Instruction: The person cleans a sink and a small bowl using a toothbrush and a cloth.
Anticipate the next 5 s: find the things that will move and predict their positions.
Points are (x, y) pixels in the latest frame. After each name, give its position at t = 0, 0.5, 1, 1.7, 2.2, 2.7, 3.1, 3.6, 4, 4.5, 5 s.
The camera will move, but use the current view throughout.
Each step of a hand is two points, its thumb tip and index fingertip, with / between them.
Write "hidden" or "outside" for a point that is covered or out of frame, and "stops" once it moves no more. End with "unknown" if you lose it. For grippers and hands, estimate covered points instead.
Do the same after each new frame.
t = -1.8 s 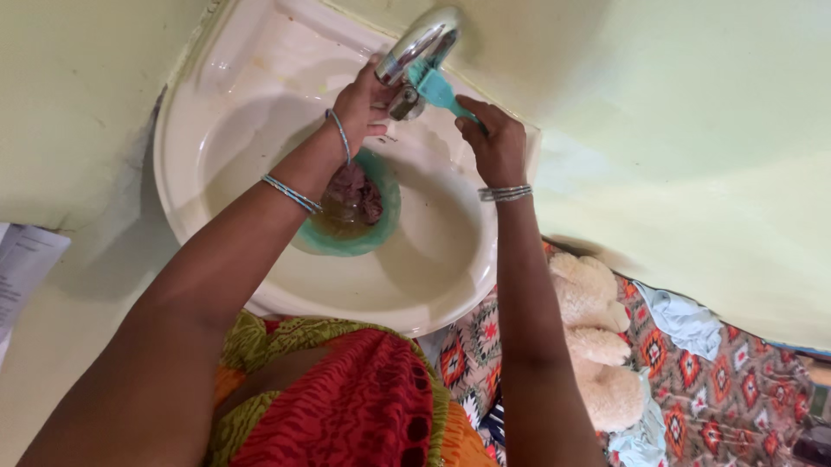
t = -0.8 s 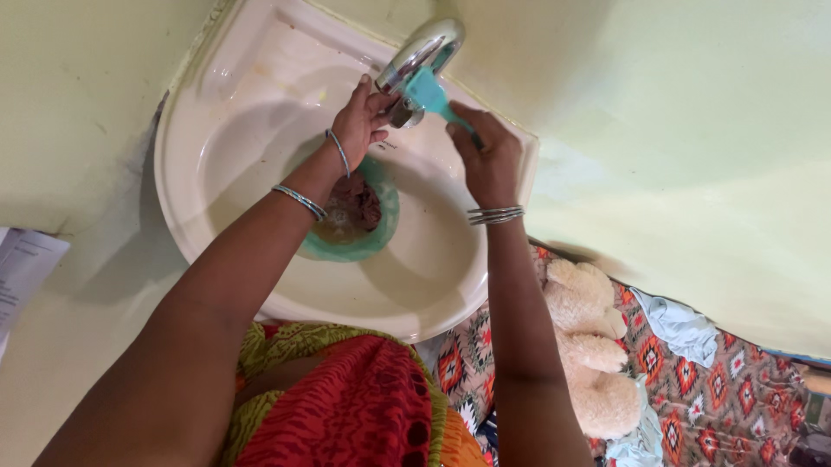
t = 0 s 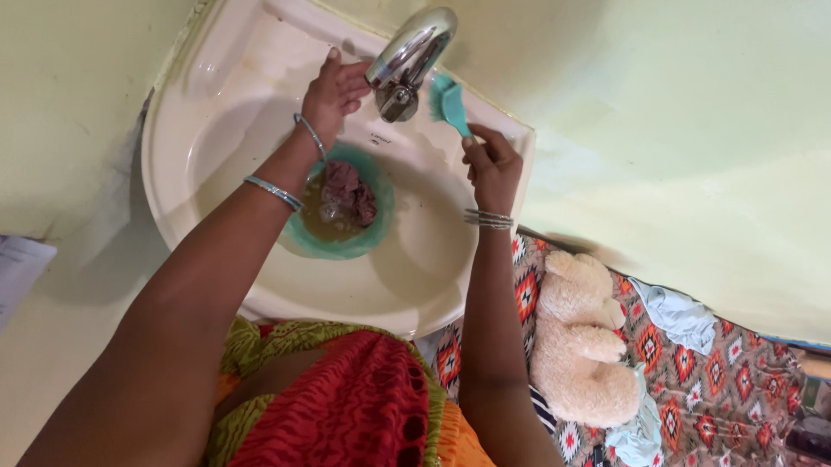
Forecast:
teal scrub brush: (456, 114) (422, 129) (422, 126) (471, 169) (432, 131) (451, 69) (475, 90) (464, 108) (505, 127) (492, 182) (486, 165)
left hand: (331, 54)/(366, 68) (340, 59)/(370, 74) (347, 69)/(369, 81) (362, 86)/(383, 88) (363, 85)/(381, 87) (366, 87)/(383, 85) (367, 86)/(382, 88) (370, 89)/(386, 87) stops
right hand: (467, 143)/(468, 130) (435, 150)/(435, 134) (434, 149)/(435, 133) (481, 191)/(485, 178) (440, 158)/(447, 134) (457, 81)/(459, 62) (488, 112)/(491, 95) (472, 130)/(477, 113) (509, 145)/(516, 134) (495, 202)/(501, 186) (489, 184)/(499, 154)

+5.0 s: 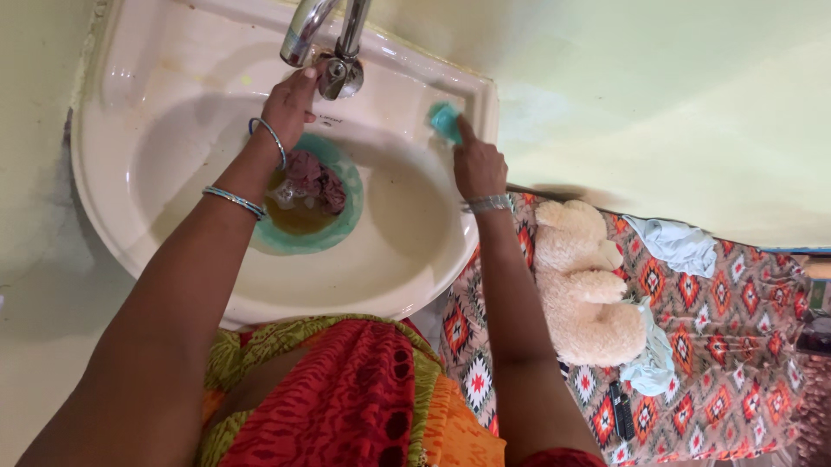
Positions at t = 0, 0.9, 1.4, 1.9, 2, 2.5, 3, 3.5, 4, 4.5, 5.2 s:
teal scrub brush: (451, 128) (423, 168) (497, 147) (501, 165) (497, 199) (477, 210) (432, 172) (399, 272) (367, 259) (373, 226) (372, 228)
left hand: (310, 69)/(326, 64) (304, 86)/(314, 75) (370, 172)/(379, 168) (368, 189)/(378, 186) (366, 188)/(376, 186) (373, 209)/(381, 207) (326, 214)/(335, 212) (297, 227)/(306, 223) (317, 228)/(324, 221) (307, 233)/(314, 225) (264, 223)/(238, 208)
right hand: (458, 148)/(462, 114) (430, 184)/(429, 157) (504, 162)/(510, 142) (507, 185)/(514, 161) (509, 217)/(509, 197) (484, 227)/(486, 203) (441, 186)/(441, 168) (417, 267)/(406, 260) (387, 254)/(381, 250) (386, 226)/(381, 224) (381, 229)/(383, 227)

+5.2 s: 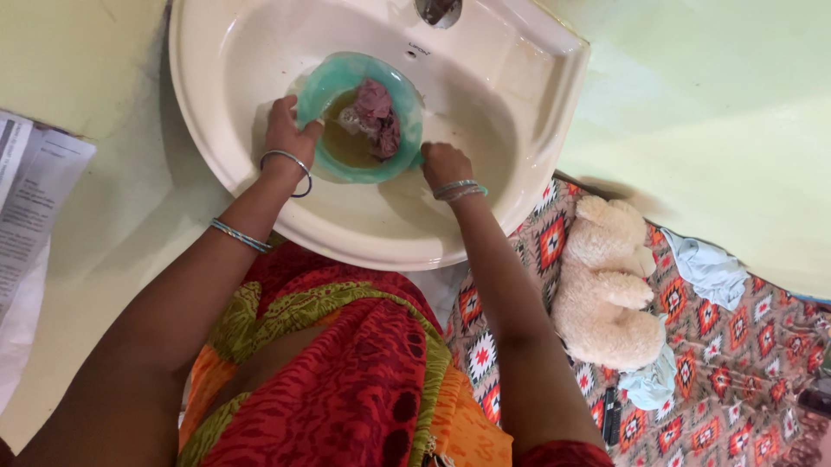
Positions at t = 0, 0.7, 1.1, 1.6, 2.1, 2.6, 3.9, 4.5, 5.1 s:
teal scrub brush: (421, 160) (442, 178) (498, 36) (413, 75) outside outside outside (226, 61) (224, 93)
green plastic bowl with cloth: (358, 117) (362, 116) (359, 99) stops
left hand: (319, 121)/(296, 98) (324, 128)/(294, 92) (351, 120)/(332, 76) (370, 109)/(358, 68) (280, 59)/(259, 7) (240, 20)/outside outside outside (148, 22)/outside
right hand: (430, 162)/(432, 162) (449, 173)/(452, 171) (500, 63)/(504, 48) (423, 94)/(426, 75) outside outside (279, 19)/outside (253, 88)/(235, 51) (253, 120)/(232, 83)

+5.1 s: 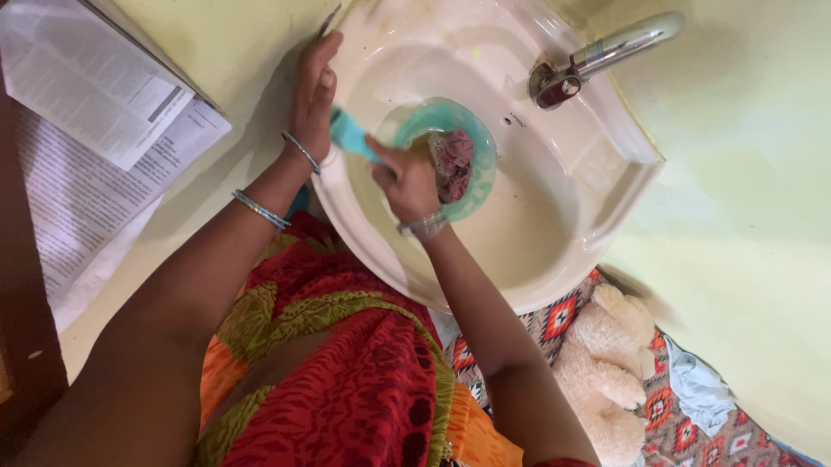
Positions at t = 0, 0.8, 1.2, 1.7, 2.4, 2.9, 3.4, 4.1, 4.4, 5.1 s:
teal scrub brush: (356, 140) (417, 167) (491, 135) (503, 172) (455, 143) (510, 187) (429, 224) (384, 188) (407, 103) (441, 221)
green plastic bowl with cloth: (441, 158) (435, 151) (439, 147) (468, 52) (497, 25) stops
left hand: (330, 76)/(336, 39) (389, 155)/(390, 137) (386, 149)/(394, 124) (389, 44)/(391, 29) (364, 62)/(369, 43) (372, 90)/(377, 73) (376, 95)/(379, 81) (379, 97)/(380, 83) (370, 94)/(375, 70) (379, 93)/(379, 69)
right hand: (370, 168)/(367, 135) (422, 183)/(425, 170) (505, 167)/(504, 140) (511, 204)/(512, 179) (462, 163)/(461, 144) (520, 202)/(519, 192) (453, 241)/(441, 223) (409, 202)/(397, 180) (421, 137)/(414, 108) (464, 234)/(450, 224)

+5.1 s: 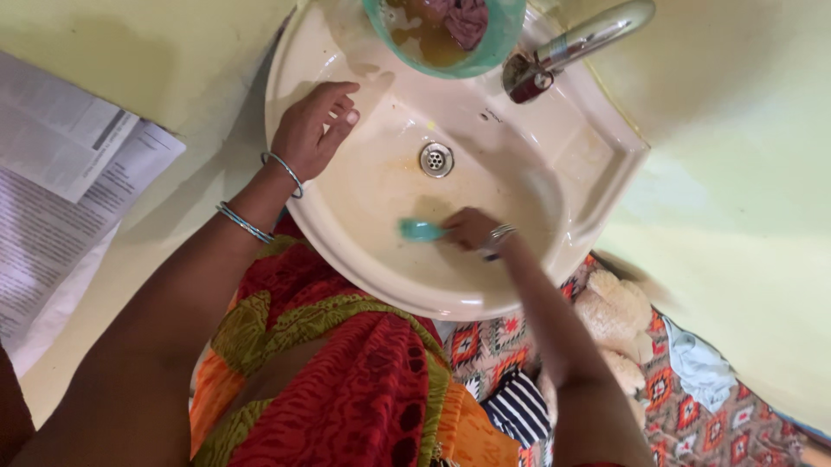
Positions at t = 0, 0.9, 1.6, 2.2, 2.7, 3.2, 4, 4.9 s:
teal scrub brush: (428, 232) (443, 119) (432, 125) (492, 213) (426, 229) (509, 192) (464, 104) (429, 115)
right hand: (451, 244)/(437, 234) (459, 141)/(459, 120) (438, 148)/(443, 138) (501, 220)/(503, 221) (442, 236)/(442, 235) (524, 199)/(526, 198) (472, 131)/(484, 122) (442, 136)/(448, 119)

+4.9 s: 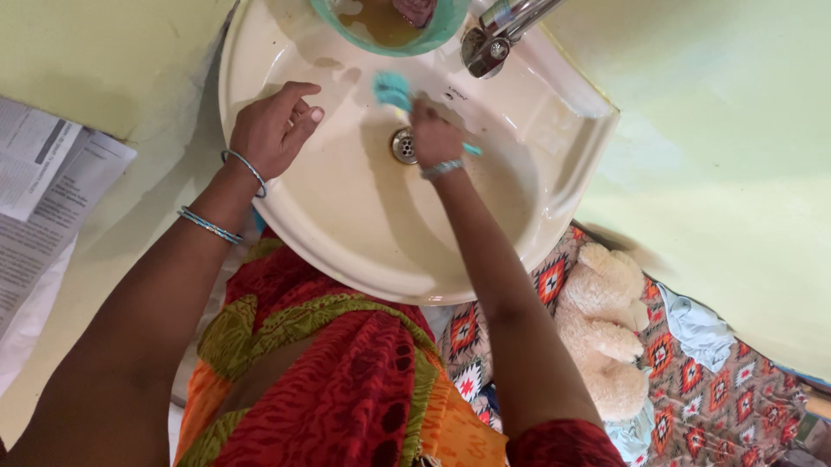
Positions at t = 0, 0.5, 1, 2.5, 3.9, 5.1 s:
teal scrub brush: (401, 99) (486, 129) (452, 134) (416, 181) (481, 176) (347, 199)
left hand: (319, 112)/(314, 94) (327, 117)/(321, 98) (328, 121)/(322, 103) (318, 108)/(310, 77) (332, 117)/(323, 95) (320, 107)/(314, 88)
right hand: (416, 120)/(421, 101) (495, 143)/(506, 146) (461, 149)/(471, 143) (431, 187)/(434, 183) (493, 182)/(499, 187) (365, 206)/(369, 214)

